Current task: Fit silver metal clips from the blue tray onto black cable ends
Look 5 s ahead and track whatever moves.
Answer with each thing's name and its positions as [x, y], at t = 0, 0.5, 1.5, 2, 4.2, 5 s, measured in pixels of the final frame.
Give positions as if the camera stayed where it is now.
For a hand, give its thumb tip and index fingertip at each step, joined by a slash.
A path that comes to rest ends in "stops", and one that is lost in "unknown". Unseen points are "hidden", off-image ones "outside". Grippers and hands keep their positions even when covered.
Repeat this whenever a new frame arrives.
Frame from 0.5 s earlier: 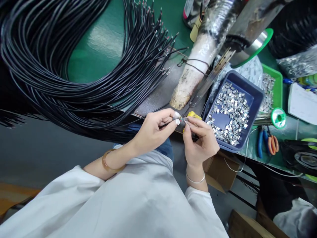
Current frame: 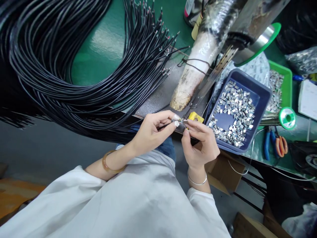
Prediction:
black cable: [166, 124] [166, 123] [165, 121] [164, 120] [165, 141] hidden
silver metal clip: [185, 121] [185, 120] [186, 120] [184, 120] [183, 144] hidden
thin solder wire: [203, 114] [204, 114] [204, 113] [205, 114] hidden [228, 101]
left hand: [180, 124]/[179, 127] [185, 123]/[180, 126] [180, 123]/[183, 126] [180, 122]/[181, 124] [172, 141]/[175, 141] [173, 143]/[170, 141]
right hand: [184, 130]/[187, 132] [185, 128]/[186, 131] [186, 128]/[187, 131] [186, 129]/[186, 132] [228, 146]/[257, 139] [225, 115]/[227, 120]

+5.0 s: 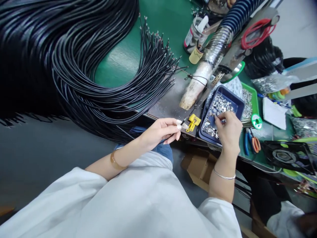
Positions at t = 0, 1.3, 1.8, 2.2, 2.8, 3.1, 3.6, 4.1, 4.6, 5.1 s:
black cable: [173, 130] [179, 128] [181, 131] [179, 127] [181, 127] [178, 126] [175, 123] [177, 119] [177, 119] [177, 125]
silver metal clip: hidden [193, 128] [192, 128] [188, 126] [191, 129] [190, 127] [189, 121] [190, 118] [190, 118] [190, 124]
thin solder wire: [218, 107] [202, 111] [204, 112] [200, 111] [198, 112] [201, 114] [204, 115] stops
left hand: [187, 130]/[181, 131] [193, 129]/[187, 137] [189, 131]/[190, 133] [189, 129]/[185, 129] [196, 134]/[187, 135] [190, 130]/[187, 129] [187, 123]/[185, 126] [188, 121]/[188, 122] [188, 120]/[187, 121] [189, 128]/[184, 129]
right hand: [216, 118]/[218, 121] [193, 129]/[193, 129] [191, 130]/[192, 129] [197, 127]/[198, 123] [193, 127]/[192, 127] [196, 132]/[197, 129] [190, 127]/[193, 128] [189, 125]/[191, 126] stops

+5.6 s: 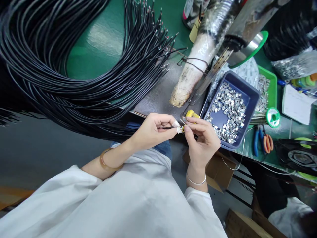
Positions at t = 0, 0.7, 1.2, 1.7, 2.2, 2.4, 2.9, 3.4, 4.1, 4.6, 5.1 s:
black cable: [167, 128] [166, 121] [167, 116] [167, 117] [167, 117] [167, 118] [167, 119] [167, 117] [169, 126] [167, 127] [165, 126]
silver metal clip: [184, 128] [183, 120] [184, 115] [184, 116] [184, 117] [183, 118] [184, 118] [184, 117] [188, 123] [181, 128] [185, 122]
thin solder wire: [203, 111] [202, 111] [202, 108] [202, 108] [203, 108] [202, 108] [202, 109] [203, 110] [204, 112] [202, 118] [202, 117]
left hand: [181, 132]/[175, 134] [180, 122]/[179, 126] [182, 118]/[182, 119] [180, 120]/[181, 121] [180, 121]/[181, 121] [180, 121]/[181, 121] [180, 122]/[181, 123] [181, 122]/[184, 122] [180, 128]/[182, 127] [177, 128]/[175, 136] [176, 127]/[180, 127]
right hand: [186, 127]/[187, 126] [184, 127]/[185, 127] [184, 124]/[185, 125] [184, 123]/[185, 124] [182, 125]/[184, 126] [184, 124]/[184, 124] [184, 125]/[185, 127] [183, 122]/[183, 120] [188, 123]/[190, 124] [179, 131]/[180, 129] [209, 134]/[223, 128]

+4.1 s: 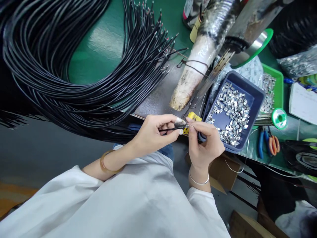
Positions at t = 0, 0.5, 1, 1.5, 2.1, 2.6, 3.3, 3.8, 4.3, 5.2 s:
black cable: [169, 129] [167, 131] [165, 129] [166, 121] [165, 123] [166, 124] [166, 122] [167, 122] [167, 122] hidden
silver metal clip: [188, 126] [181, 131] [186, 126] [185, 120] [183, 123] [181, 125] [184, 121] [185, 120] [185, 120] hidden
thin solder wire: [205, 115] [203, 120] [203, 120] [202, 112] [200, 110] [201, 111] [202, 111] [204, 112] [204, 112] [230, 120]
left hand: [181, 131]/[182, 130] [177, 131]/[175, 139] [176, 131]/[180, 131] [178, 122]/[180, 124] [178, 124]/[180, 126] [178, 127]/[174, 129] [179, 121]/[177, 127] [180, 120]/[176, 126] [179, 122]/[175, 127] [137, 88]/[115, 70]
right hand: [189, 126]/[190, 127] [180, 134]/[181, 133] [210, 138]/[225, 133] [183, 126]/[184, 127] [184, 129]/[185, 130] unknown

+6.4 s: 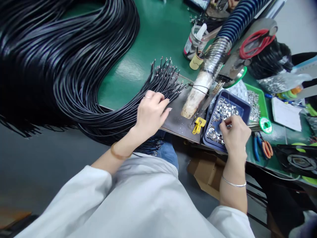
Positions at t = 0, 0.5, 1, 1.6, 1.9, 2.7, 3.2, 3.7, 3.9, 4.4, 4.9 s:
black cable: hidden [164, 108] [178, 132] [178, 135] [178, 137] [180, 138] [180, 138] [180, 139] [179, 143] [178, 135] [177, 130]
silver metal clip: hidden [220, 135] [194, 131] [191, 133] [190, 134] [192, 136] [192, 138] [192, 138] [192, 140] [190, 137] [190, 130]
bundle of black cables: [82, 106] [88, 113] stops
thin solder wire: [229, 106] [217, 117] [205, 119] [204, 119] [205, 120] [203, 122] [201, 123] [202, 122] [206, 124] [209, 122] [206, 124]
left hand: [166, 107]/[167, 106] [173, 107]/[169, 106] [191, 136]/[184, 141] [190, 136]/[189, 139] [187, 134]/[187, 139] [188, 137]/[190, 139] [189, 139]/[190, 140] [189, 140]/[190, 141] [190, 140]/[192, 142] [193, 139]/[190, 138] [189, 132]/[187, 134]
right hand: [224, 122]/[225, 125] [223, 134]/[229, 139] [195, 134]/[194, 134] [192, 136]/[192, 134] [192, 137]/[189, 134] [193, 138]/[193, 136] [193, 140]/[193, 137] [194, 139]/[193, 138] [194, 141]/[193, 139] [210, 139]/[208, 136] [196, 136]/[198, 136]

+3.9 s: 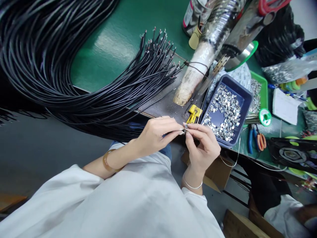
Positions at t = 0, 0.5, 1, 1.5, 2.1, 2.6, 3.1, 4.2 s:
black cable: [170, 134] [168, 124] [168, 119] [170, 115] [170, 114] [170, 115] [170, 121] [171, 117]
silver metal clip: [185, 131] [182, 127] [183, 120] [186, 114] [185, 114] [185, 115] [186, 126] [186, 117]
left hand: [182, 131]/[184, 133] [185, 130]/[182, 129] [181, 122]/[180, 124] [184, 117]/[182, 120] [181, 117]/[182, 120] [181, 118]/[182, 120] [182, 127]/[177, 130] [182, 118]/[182, 123]
right hand: [187, 132]/[186, 130] [204, 130]/[203, 126] [190, 127]/[192, 127] [186, 123]/[188, 124] [185, 122]/[187, 124] [184, 124]/[187, 125] [185, 128]/[186, 130] [184, 122]/[185, 121]

